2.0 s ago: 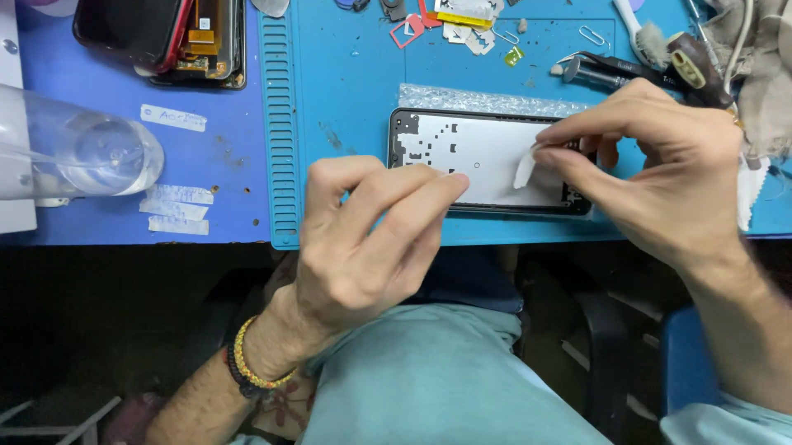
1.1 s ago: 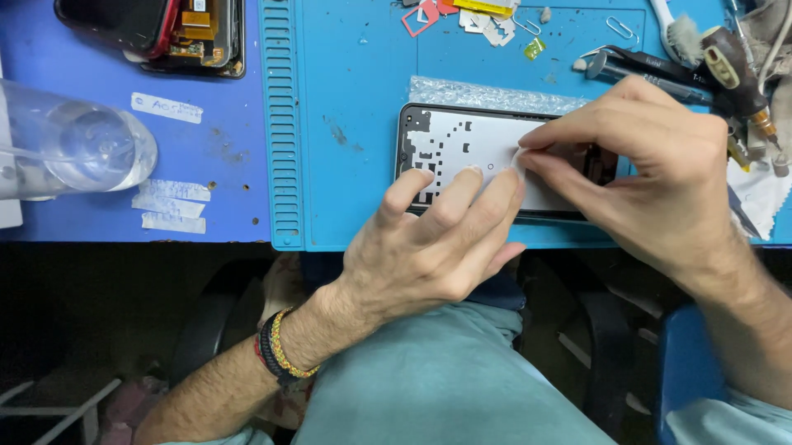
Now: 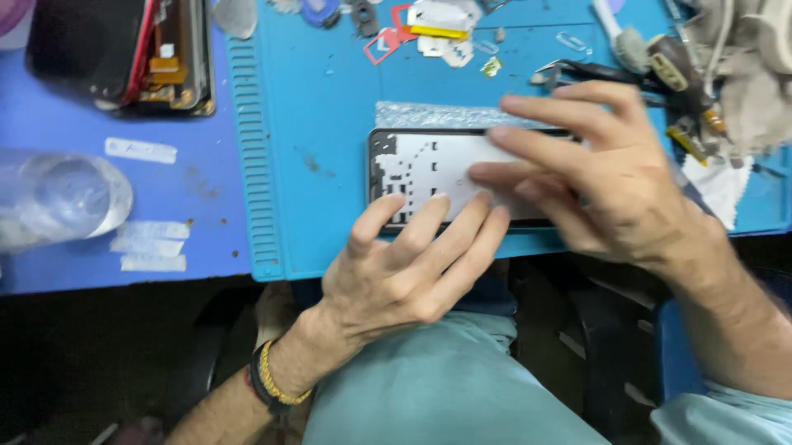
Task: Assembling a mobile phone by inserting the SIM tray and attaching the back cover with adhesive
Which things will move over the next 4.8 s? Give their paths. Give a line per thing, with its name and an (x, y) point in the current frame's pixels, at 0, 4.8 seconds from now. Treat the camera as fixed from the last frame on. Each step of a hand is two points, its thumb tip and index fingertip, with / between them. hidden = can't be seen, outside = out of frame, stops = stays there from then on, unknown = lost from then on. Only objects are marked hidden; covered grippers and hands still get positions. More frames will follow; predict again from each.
light blue smartphone body: (470, 178) (490, 171)
left hand: (481, 241)/(500, 214) (456, 254)/(465, 237)

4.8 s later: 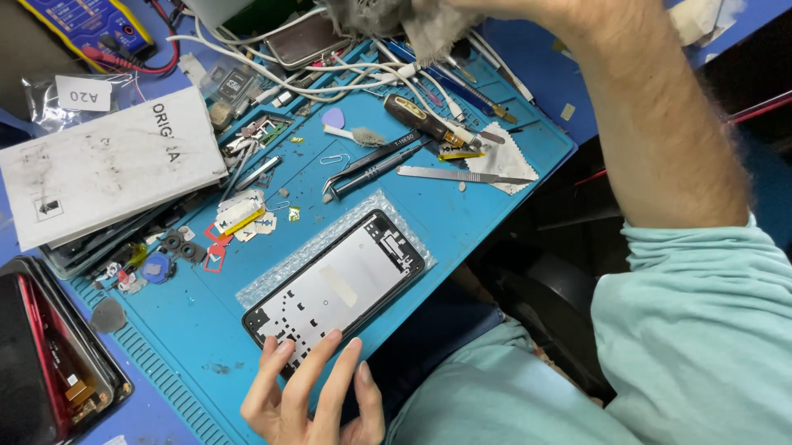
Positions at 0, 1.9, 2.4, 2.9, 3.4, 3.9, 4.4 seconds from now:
light blue smartphone body: (334, 293) (339, 288) (343, 286) (343, 287) (336, 295) (329, 316) (330, 319)
flat white cardboard box: (111, 167) (111, 167) (111, 167) (111, 167) (111, 167) (111, 179) (109, 101)
blue pen-shaped tool: (427, 68) (408, 57) (419, 45) hidden hidden hidden hidden
left hand: (358, 360)/(358, 342) (371, 354)/(372, 337) (373, 349)/(374, 335) (372, 350)/(374, 336) (367, 342)/(362, 329) (359, 360)/(350, 351) (358, 364)/(354, 358)

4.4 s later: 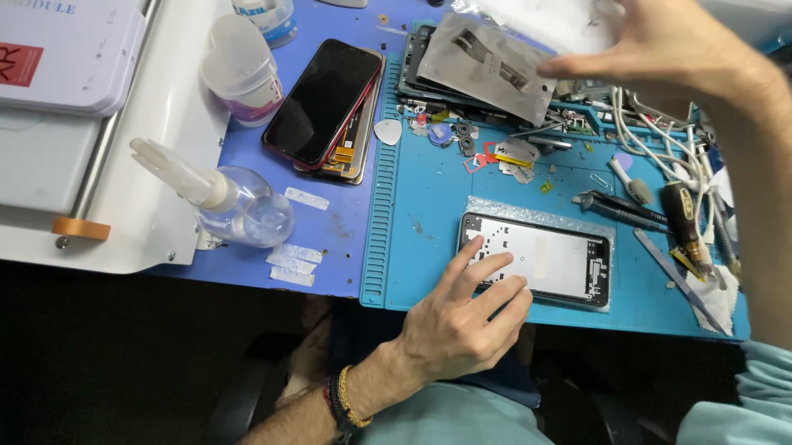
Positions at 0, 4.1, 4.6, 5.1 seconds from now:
light blue smartphone body: (533, 260) (542, 252) (539, 253) (544, 246)
flat white cardboard box: (544, 15) (520, 65) stops
left hand: (519, 305)/(520, 298) (530, 300)/(530, 289) (523, 296)/(527, 283) (500, 318)/(520, 300)

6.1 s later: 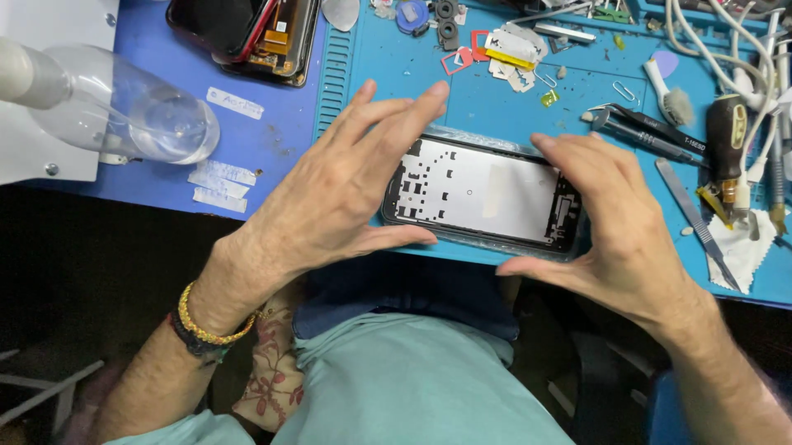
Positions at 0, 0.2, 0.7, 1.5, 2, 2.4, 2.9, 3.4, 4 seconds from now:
light blue smartphone body: (483, 193) (478, 191) (474, 188) (476, 187) (479, 188) (482, 189) (526, 160) (522, 169) (506, 202)
left hand: (437, 245)/(436, 101) (420, 239)/(416, 105) (446, 240)/(444, 102) (439, 253)/(434, 93) (436, 238)/(440, 114) (424, 231)/(424, 121) (424, 122)/(439, 81) (418, 108)/(447, 82) (438, 134)/(427, 142)
right hand: (502, 271)/(544, 145) (507, 260)/(546, 156) (497, 283)/(484, 214) (495, 221)/(488, 169) (500, 245)/(535, 145) (507, 251)/(530, 155) (597, 156)/(603, 130) (610, 144)/(588, 133) (566, 175)/(553, 160)

